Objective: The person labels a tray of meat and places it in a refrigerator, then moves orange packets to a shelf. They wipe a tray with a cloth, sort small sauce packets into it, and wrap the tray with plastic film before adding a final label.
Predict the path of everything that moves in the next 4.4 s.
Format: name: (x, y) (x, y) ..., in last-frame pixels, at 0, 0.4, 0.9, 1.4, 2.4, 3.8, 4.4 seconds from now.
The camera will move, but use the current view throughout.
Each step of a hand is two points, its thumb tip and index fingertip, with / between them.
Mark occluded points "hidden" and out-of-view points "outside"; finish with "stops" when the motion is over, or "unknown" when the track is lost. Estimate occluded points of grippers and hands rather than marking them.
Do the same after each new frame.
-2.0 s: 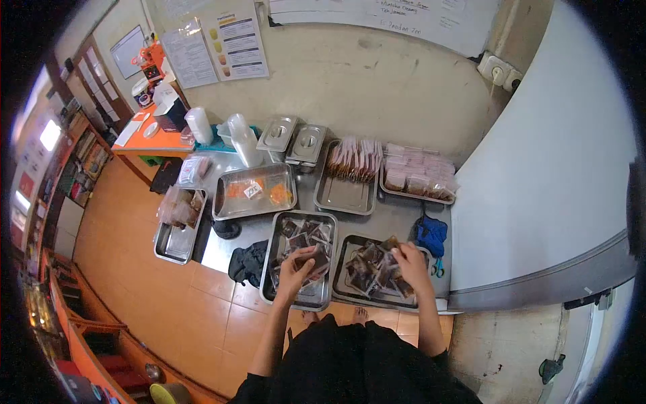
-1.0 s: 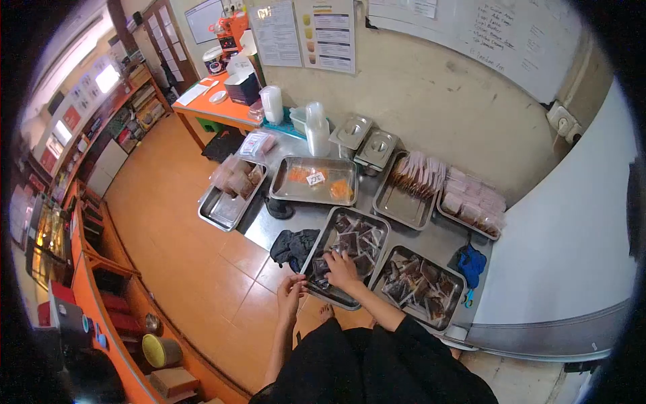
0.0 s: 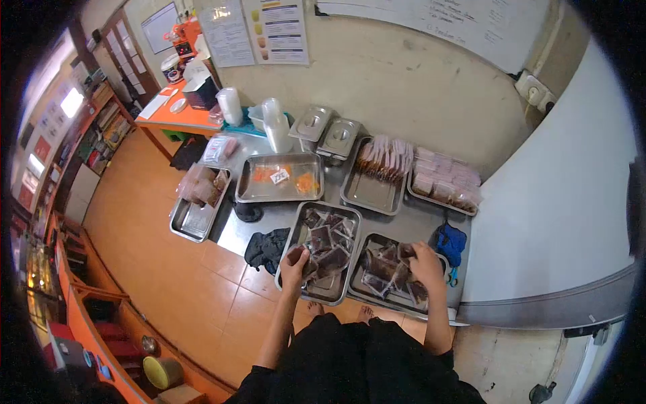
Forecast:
steel tray of sauce packets: (398, 275) (398, 275) (398, 275) (398, 275) (405, 269) outside (140, 393)
dark sauce packet: (296, 256) (317, 257) hidden hidden hidden hidden hidden
left hand: (307, 249)/(305, 246) (325, 252)/(323, 248) (301, 258)/(299, 244) (297, 264)/(296, 256) (380, 292)/(375, 289) outside outside
right hand: (408, 257)/(409, 245) (355, 265)/(362, 245) (413, 253)/(422, 244) (427, 269)/(431, 266) (447, 281)/(454, 277) outside (128, 373)/(133, 374)

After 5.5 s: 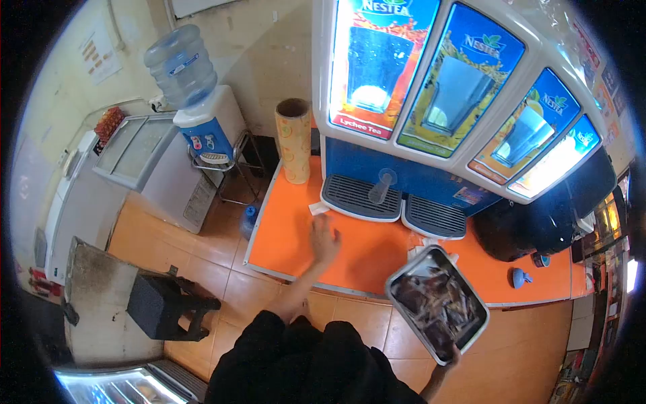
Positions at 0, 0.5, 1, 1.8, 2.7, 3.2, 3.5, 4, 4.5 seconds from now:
steel tray of sauce packets: (437, 303) (344, 266) (326, 247) (315, 242) (308, 237) stops
yellow roll of cling film: (294, 141) (294, 141) (294, 141) (250, 151) (288, 285) (284, 282) (284, 279) (291, 279) (286, 286)
left hand: (339, 230)/(336, 220) (317, 204)/(315, 204) (435, 253)/(437, 245) (221, 105)/(213, 114) (241, 259)/(248, 257) (242, 254)/(248, 252) (249, 251)/(247, 237) (276, 274)/(278, 269) (245, 279)/(251, 266)
right hand: (457, 347)/(452, 340) (379, 296)/(380, 293) (362, 271)/(358, 268) (351, 262)/(362, 262) (317, 295)/(330, 284) (325, 291)/(328, 285) (326, 288)/(328, 289) (335, 291)/(334, 295) (331, 307)/(330, 309)

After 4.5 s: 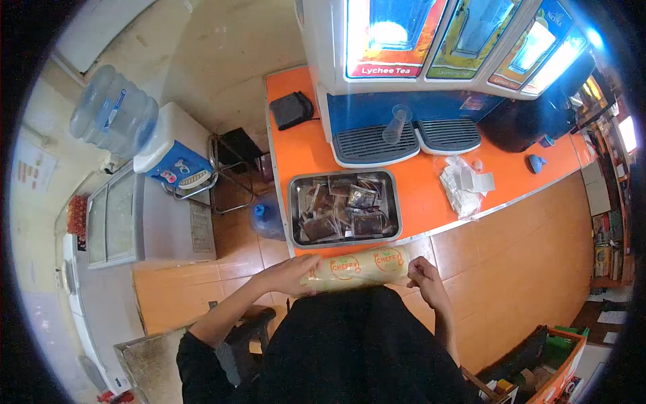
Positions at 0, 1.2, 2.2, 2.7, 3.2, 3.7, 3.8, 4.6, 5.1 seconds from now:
yellow roll of cling film: (353, 269) (355, 283) (350, 261) stops
left hand: (316, 288)/(313, 272) (321, 290)/(323, 285) (278, 252)/(279, 255) (211, 174)/(220, 185) (297, 146)/(289, 128) (296, 157)/(295, 155) (297, 162)/(296, 160) (294, 165)/(299, 165) (290, 174)/(303, 178)
right hand: (411, 267)/(411, 269) (404, 285)/(405, 289) (411, 249)/(413, 255) (485, 170)/(485, 175) (416, 139)/(419, 127) (394, 158)/(402, 151) (394, 160)/(400, 156) (398, 176)/(391, 180) (407, 188)/(391, 190)

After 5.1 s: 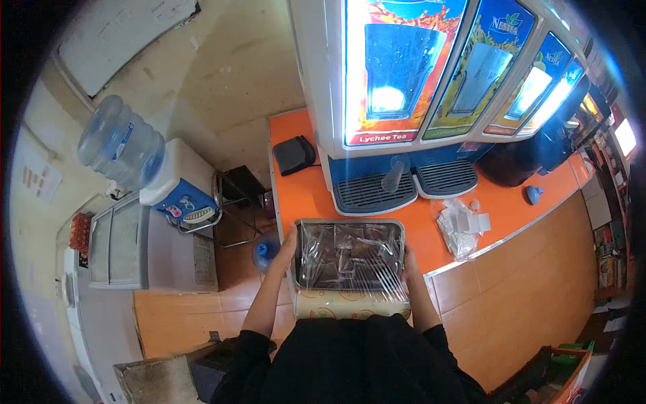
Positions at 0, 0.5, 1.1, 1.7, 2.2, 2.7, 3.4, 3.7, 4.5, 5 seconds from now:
steel tray of sauce packets: (349, 256) (339, 242) (326, 309) (319, 314) (317, 310) (284, 254) (327, 293) (333, 303) (336, 296) (322, 309)
yellow roll of cling film: (352, 304) (358, 296) (331, 265) (303, 243) (277, 258) (309, 326) hidden hidden hidden (306, 270)
left hand: (292, 222)/(305, 225) (260, 205)/(276, 208) (241, 294)/(263, 283) (260, 291)/(277, 290) (262, 284)/(271, 283) (227, 229)/(247, 237) (261, 271)/(279, 264) (267, 286)/(283, 278) (262, 294)/(286, 282) (233, 312)/(254, 298)
right hand: (404, 235)/(389, 237) (418, 270)/(404, 271) (380, 255)/(374, 253) (338, 248)/(339, 237) (325, 236)/(327, 234) (365, 291)/(366, 284) (394, 245)/(374, 251) (405, 249)/(380, 248) (397, 245)/(374, 254) (354, 234)/(347, 247)

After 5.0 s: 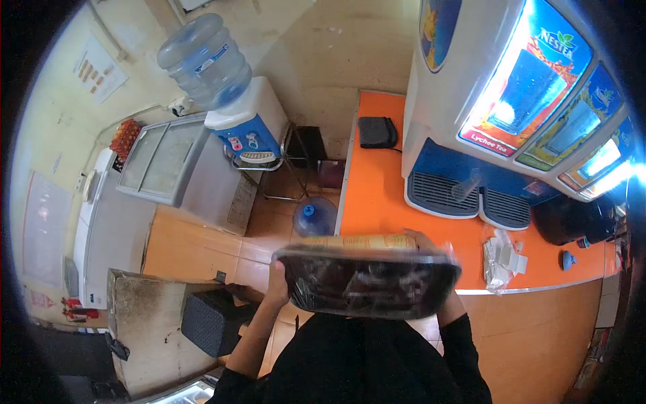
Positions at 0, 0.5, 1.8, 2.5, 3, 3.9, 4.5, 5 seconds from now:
steel tray of sauce packets: (366, 283) (356, 296) (356, 242) (381, 231) (353, 243) (319, 283) (329, 213) (372, 244)
yellow roll of cling film: (355, 242) (348, 230) (338, 311) (366, 292) (356, 260) (332, 187) (334, 281) (365, 310)
left hand: (278, 254)/(302, 249) (292, 267)/(306, 270) (291, 203)/(306, 218) (305, 188)/(322, 198) (252, 212)/(270, 202) (254, 245)/(269, 254) (265, 182)/(276, 201) (321, 199)/(321, 209)
right hand: (412, 226)/(401, 235) (384, 220)/(387, 217) (411, 286)/(398, 297) (430, 283)/(410, 290) (424, 243)/(413, 242) (392, 163)/(388, 175) (409, 257)/(394, 267) (426, 293)/(403, 304)

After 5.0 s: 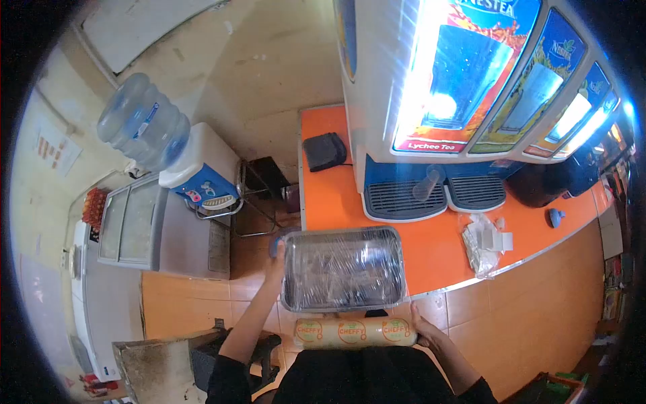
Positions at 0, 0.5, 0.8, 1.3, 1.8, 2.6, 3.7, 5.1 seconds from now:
steel tray of sauce packets: (343, 269) (352, 276) (350, 275) (350, 275) (350, 275) (359, 275) (357, 268) (361, 272)
yellow roll of cling film: (355, 332) (360, 330) (362, 329) (361, 337) (350, 340) (347, 351) (218, 276) (332, 172)
left hand: (280, 239)/(284, 246) (292, 250)/(295, 264) (275, 283)/(281, 285) (307, 327)/(318, 329) (307, 326)/(318, 329) (314, 355)/(310, 360) (202, 278)/(191, 279) (335, 238)/(331, 225)
right hand: (411, 301)/(392, 316) (413, 305)/(392, 318) (415, 304)/(394, 319) (394, 327)/(405, 321) (310, 326)/(309, 319) (319, 320)/(312, 299) (401, 301)/(397, 298) (418, 306)/(409, 296)

